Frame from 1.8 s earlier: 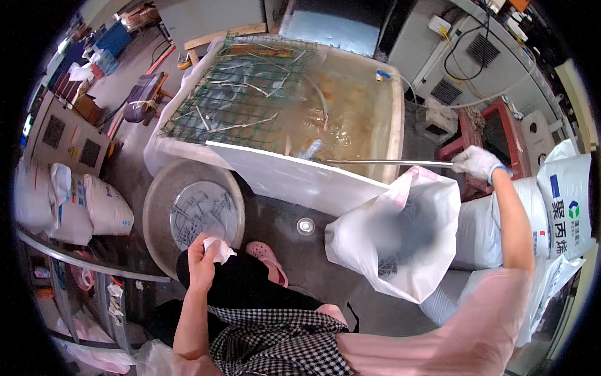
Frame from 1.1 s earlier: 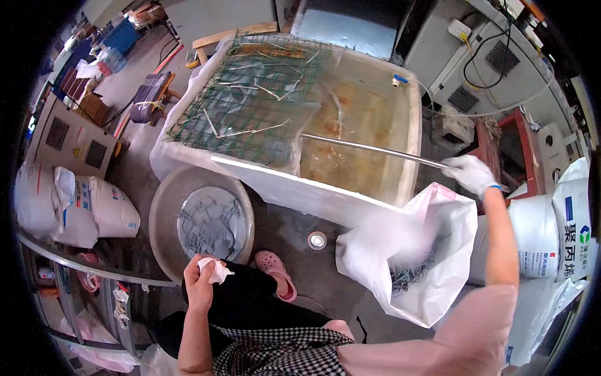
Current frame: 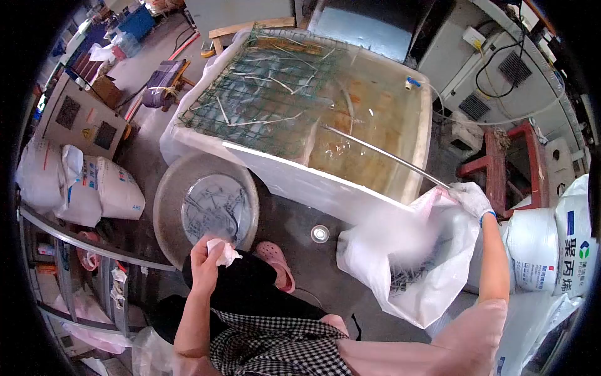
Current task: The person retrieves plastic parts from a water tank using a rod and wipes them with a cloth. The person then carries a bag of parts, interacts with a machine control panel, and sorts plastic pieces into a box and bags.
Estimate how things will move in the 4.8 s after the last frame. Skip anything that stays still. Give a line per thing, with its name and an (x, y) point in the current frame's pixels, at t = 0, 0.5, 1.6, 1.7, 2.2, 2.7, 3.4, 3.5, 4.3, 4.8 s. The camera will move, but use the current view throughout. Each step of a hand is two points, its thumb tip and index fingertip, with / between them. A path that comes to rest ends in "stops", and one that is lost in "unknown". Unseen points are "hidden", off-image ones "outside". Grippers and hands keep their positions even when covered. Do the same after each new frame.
long metal rod: (396, 159) (379, 140) (369, 156) (360, 151) (338, 141) (420, 151) (368, 112) (360, 122) (284, 166) (284, 166)
white wiping cloth: (224, 252) (223, 257) (219, 257) (216, 260) (218, 261) (208, 259) (233, 235) (233, 235) (228, 216) (225, 226)
left hand: (221, 243)/(223, 243) (220, 248)/(224, 248) (217, 250)/(221, 251) (213, 251)/(218, 251) (214, 254)/(218, 254) (203, 248)/(206, 248) (219, 232)/(225, 221) (222, 231)/(225, 221) (230, 216)/(232, 207) (228, 225)/(231, 218)
right hand: (448, 193)/(448, 189) (415, 167)/(417, 164) (424, 171)/(424, 170) (414, 165)/(415, 164) (374, 156)/(377, 151) (510, 181)/(511, 185) (450, 162)/(449, 158) (428, 165)/(428, 158) (291, 218)/(293, 214) (311, 238)/(322, 216)

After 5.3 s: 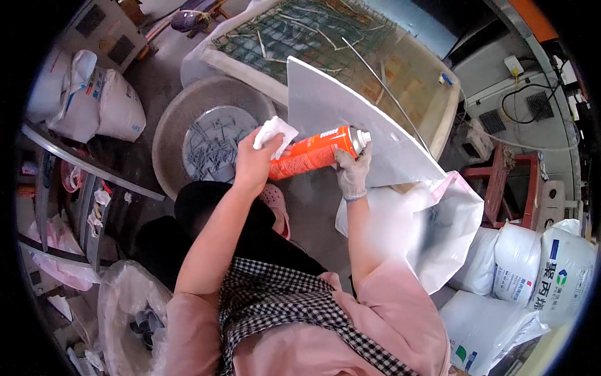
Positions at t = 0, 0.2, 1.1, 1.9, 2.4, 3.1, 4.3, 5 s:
white wiping cloth: (276, 134) (285, 119) hidden hidden hidden hidden (152, 142) (123, 183)
orange spray can: (315, 153) (311, 158) (315, 172) (314, 169) (314, 167) (314, 171) (323, 186) hidden
gray plastic part with curved handle: hidden hidden hidden hidden hidden hidden (203, 165) (184, 166)
left hand: (281, 135)/(281, 130) (289, 124)/(285, 118) (285, 126)/(285, 121) (290, 132)/(293, 126) (296, 126)/(292, 130) (289, 133)/(292, 126) (154, 144)/(154, 136) (123, 182)/(123, 178)
right hand: (333, 150)/(351, 130) (310, 146)/(335, 120) (290, 148)/(293, 121) (295, 154)/(297, 128) (294, 154)/(297, 129) (293, 157)/(295, 132) (319, 194)/(342, 173) (211, 166)/(210, 162)

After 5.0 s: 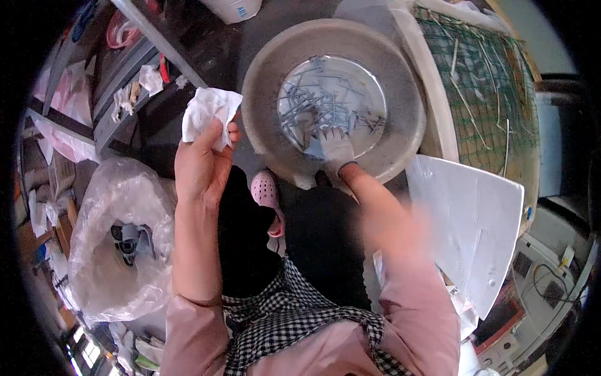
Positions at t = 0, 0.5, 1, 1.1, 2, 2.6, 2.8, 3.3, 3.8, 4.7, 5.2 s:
white wiping cloth: (211, 115) (184, 118) (157, 156) (205, 225) (228, 339) (261, 316) outside (300, 336) outside (230, 242) (299, 327)
gray plastic part with curved handle: (317, 141) (294, 103) (141, 351) (159, 364) outside outside outside outside outside (431, 375) outside
left hand: (216, 117)/(213, 103) (188, 122)/(187, 104) (157, 152)/(143, 137) (203, 221)/(168, 208) (257, 341)/(188, 334) (272, 314)/(221, 305) (312, 360)/(265, 368) (289, 324)/(242, 319) (316, 356)/outside (236, 250)/(199, 228) (267, 300)/(250, 323)
right hand: (324, 137)/(324, 129) (324, 126)/(341, 79) (302, 211)/(312, 111) (294, 220)/(315, 113) (338, 248)/(347, 144) (400, 231)/(413, 136) (381, 202)/(382, 137) (406, 274)/(425, 163) (410, 284)/(388, 179) (463, 224)/(454, 139) (454, 251)/(425, 134)

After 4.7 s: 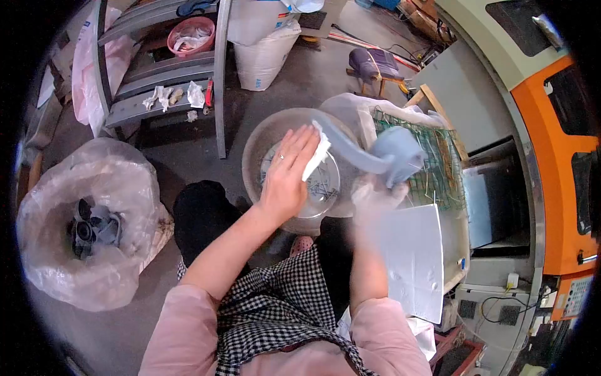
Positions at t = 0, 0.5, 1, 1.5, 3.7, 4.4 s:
white wiping cloth: (318, 150) (352, 161) (274, 115) (270, 102) (234, 100) (241, 140)
gray plastic part with curved handle: (393, 156) (376, 144) (350, 142) (341, 184) (330, 199) (298, 207)
left hand: (307, 165)/(319, 135) (330, 172)/(350, 140) (275, 115)/(281, 111) (270, 102)/(272, 106) (218, 101)/(232, 97) (238, 149)/(249, 122)
right hand: (394, 187)/(385, 157) (388, 168)/(374, 142) (399, 164)/(351, 141) (361, 173)/(342, 162) (303, 209)/(307, 187) (306, 218)/(311, 184)

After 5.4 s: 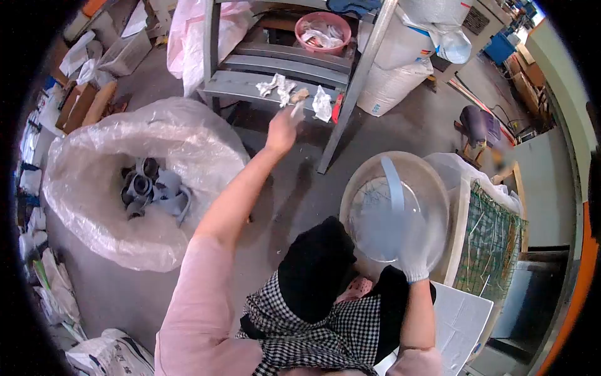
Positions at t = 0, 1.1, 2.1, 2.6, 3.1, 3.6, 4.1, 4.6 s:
long metal rod: hidden hidden outside outside (464, 343) (476, 350) outside outside
gray plastic part with curved handle: (387, 226) (181, 201) hidden hidden hidden hidden hidden hidden
left hand: (296, 118)/(297, 107) (149, 168)/(166, 159) (444, 320)/(439, 320) (453, 339)/(465, 333) (457, 341)/(478, 333) (459, 340)/(476, 334) (457, 338)/(473, 335) (459, 335)/(473, 333)
right hand: (398, 238)/(407, 215) (384, 284)/(401, 255) outside/(444, 375) outside (430, 364)/(429, 363) (444, 368)/(442, 370) outside (473, 370)/(473, 368)

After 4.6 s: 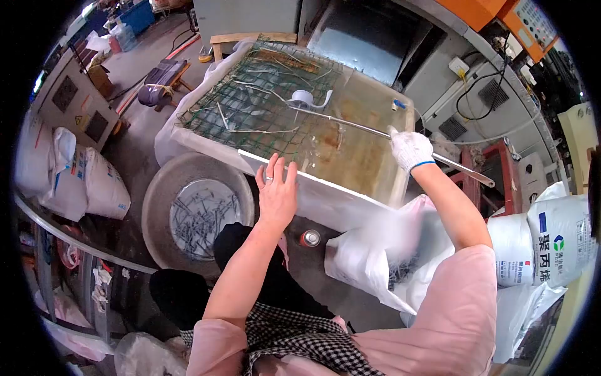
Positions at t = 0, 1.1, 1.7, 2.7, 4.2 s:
long metal rod: (391, 137) (395, 116) (405, 124) (422, 136) (369, 141)
gray plastic part with curved handle: (303, 99) (322, 74) (347, 92) (360, 109) (335, 107)
right hand: (394, 139)/(396, 134) (402, 120)/(404, 122) (414, 132)/(415, 132) (428, 138)/(429, 138) (389, 162)/(391, 163)

